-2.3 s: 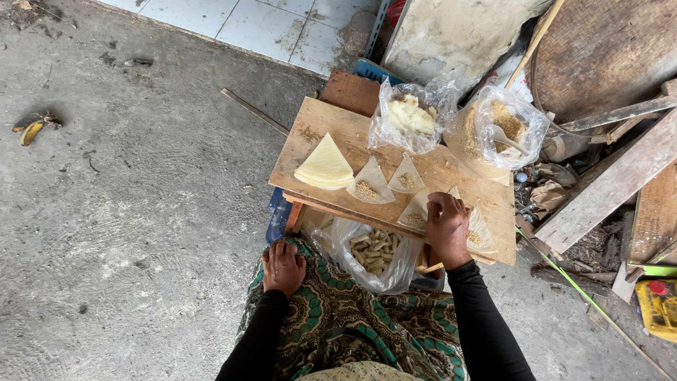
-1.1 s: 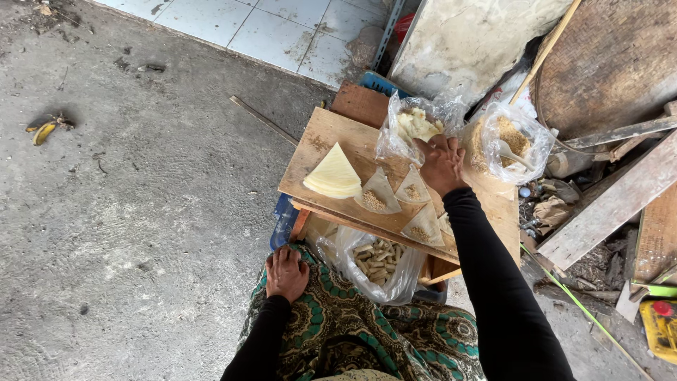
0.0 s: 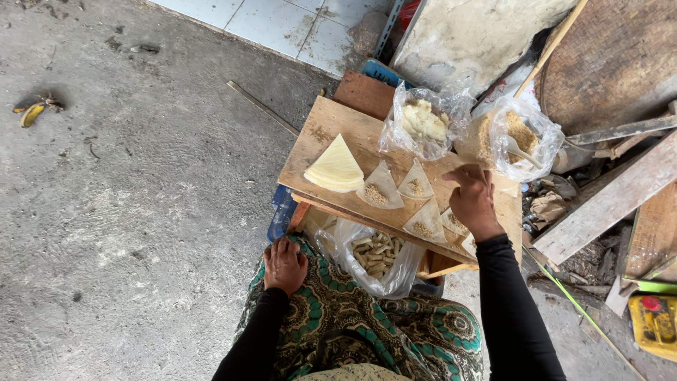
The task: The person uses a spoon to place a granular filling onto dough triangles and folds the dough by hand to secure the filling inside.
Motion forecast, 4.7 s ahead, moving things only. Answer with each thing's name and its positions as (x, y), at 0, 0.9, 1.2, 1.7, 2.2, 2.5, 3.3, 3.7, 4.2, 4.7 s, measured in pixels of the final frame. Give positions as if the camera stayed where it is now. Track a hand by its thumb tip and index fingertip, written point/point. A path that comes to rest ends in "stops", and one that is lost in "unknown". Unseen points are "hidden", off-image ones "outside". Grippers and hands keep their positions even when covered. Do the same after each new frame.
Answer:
left hand: (300, 254)/(295, 248) (298, 256)/(293, 250) (299, 256)/(293, 249) (284, 252)/(283, 254) (392, 229)/(385, 230) (403, 222)/(395, 220) (418, 224)/(416, 220) (415, 219)/(414, 207) (411, 222)/(407, 211) (414, 219)/(413, 214)
right hand: (464, 189)/(447, 179) (449, 223)/(430, 206) (440, 218)/(433, 201) (495, 236)/(496, 237) (440, 236)/(448, 239) (440, 235)/(451, 229) (438, 234)/(447, 226) (441, 237)/(443, 225) (435, 241)/(437, 228) (433, 235)/(435, 229)

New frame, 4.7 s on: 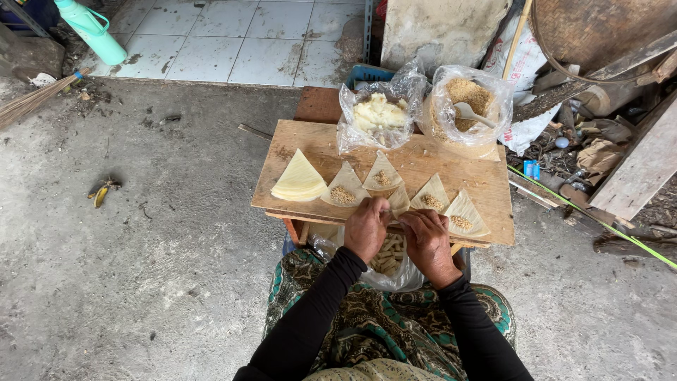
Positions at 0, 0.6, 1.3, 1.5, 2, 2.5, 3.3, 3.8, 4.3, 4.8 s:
filled dough triangle: (398, 205) (397, 208) (396, 205) (394, 207) (393, 207) (396, 207) (387, 206) (389, 209) (374, 239) (371, 259)
left hand: (388, 213)/(385, 208) (390, 219)/(383, 214) (379, 217)/(381, 210) (376, 218)/(377, 215) (382, 223)/(380, 220) (383, 217)/(384, 211) (346, 203)/(347, 206) (307, 239)/(307, 235) (376, 246)/(383, 246) (362, 258)/(367, 259)
right hand: (403, 224)/(402, 218) (406, 215)/(405, 209) (401, 216)/(400, 212) (401, 219)/(401, 217) (399, 225)/(398, 215) (392, 228)/(395, 210) (391, 218)/(398, 198) (396, 214)/(398, 204) (382, 248)/(383, 233) (388, 255)/(386, 252)

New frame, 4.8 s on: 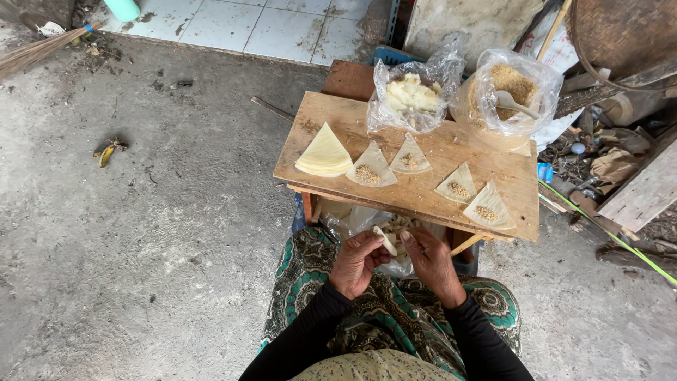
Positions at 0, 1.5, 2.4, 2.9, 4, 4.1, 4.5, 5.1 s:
filled dough triangle: (385, 241) (379, 241) (402, 234) (405, 235) (389, 237) (391, 233) hidden hidden
left hand: (377, 239)/(382, 241) (344, 230)/(351, 236) (241, 303)/(255, 296) (214, 252)/(269, 254) (243, 226)/(248, 245) (264, 222)/(265, 227) (378, 170)/(373, 166) (396, 164)/(390, 158)
right hand: (404, 238)/(401, 236) (386, 250)/(386, 238) (400, 234)/(400, 230) (402, 236)/(403, 230) (392, 242)/(391, 237) (397, 236)/(396, 232) (439, 175)/(442, 171) (432, 167)/(436, 165)

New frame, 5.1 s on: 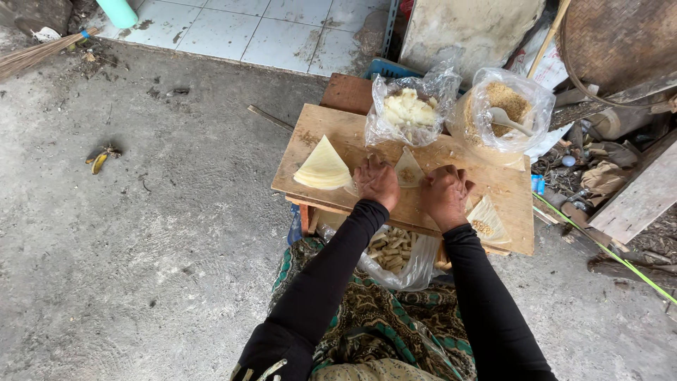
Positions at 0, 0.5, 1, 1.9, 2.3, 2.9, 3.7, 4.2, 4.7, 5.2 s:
filled dough triangle: (408, 171) (406, 170) (406, 171) (401, 170) (402, 168) (405, 167) (405, 164) (404, 185) stops
left hand: (390, 178)/(384, 172) (393, 180)/(386, 171) (402, 174)/(397, 161) (397, 179)/(396, 163) (391, 180)/(400, 179) (396, 185)/(399, 179) (391, 177)/(392, 172) (391, 193)/(392, 193) stops
right hand: (426, 181)/(430, 179) (423, 182)/(427, 179) (421, 183)/(424, 180) (420, 174)/(414, 172) (412, 187)/(410, 183) (414, 183)/(414, 181) (414, 184)/(410, 173) (410, 197)/(413, 194) (408, 200)/(410, 197) (411, 198)/(414, 192)

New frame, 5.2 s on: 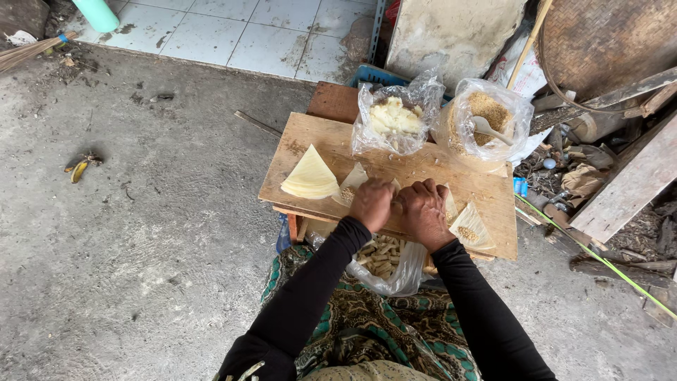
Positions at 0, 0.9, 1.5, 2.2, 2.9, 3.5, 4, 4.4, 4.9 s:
filled dough triangle: (396, 189) (395, 189) (392, 188) (400, 253) hidden hidden hidden hidden hidden
left hand: (383, 198)/(385, 197) (390, 204)/(384, 200) (384, 186)/(385, 171) (335, 206)/(330, 200) (353, 191)/(353, 189) (352, 195)/(348, 183) (347, 203)/(361, 184) (351, 202)/(362, 191) (358, 211)/(351, 207)
right hand: (401, 204)/(404, 198) (396, 206)/(401, 184) (393, 195)/(397, 178) (395, 254)/(404, 244) (381, 201)/(382, 197) (378, 208)/(369, 190) (372, 209)/(366, 201) (375, 210)/(370, 201) (378, 194)/(375, 189)

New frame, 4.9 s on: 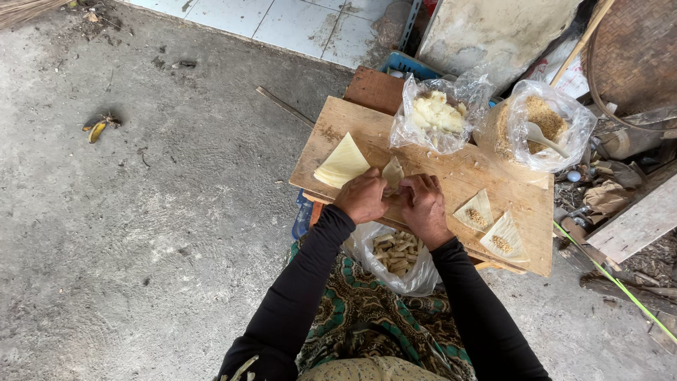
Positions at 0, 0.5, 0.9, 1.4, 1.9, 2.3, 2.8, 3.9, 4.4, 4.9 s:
filled dough triangle: (392, 178) (394, 176) (393, 176) (400, 197) (398, 198) (398, 194) (401, 192) (396, 195) (407, 226) (429, 245)
left hand: (381, 204)/(374, 199) (380, 184)/(386, 179) (379, 186)/(377, 186) (385, 204)/(386, 205) (385, 201)/(381, 203) (385, 205)/(385, 199) (386, 216)/(387, 194) (383, 195)/(383, 189) (391, 222)/(387, 230) (408, 239)/(404, 242)
right hand: (406, 189)/(405, 185) (406, 192)/(396, 186) (401, 194)/(396, 186) (405, 205)/(407, 204) (403, 208)/(408, 204) (406, 210)/(404, 205) (403, 212)/(407, 191) (395, 208)/(398, 185) (402, 234)/(409, 215) (424, 255)/(428, 243)

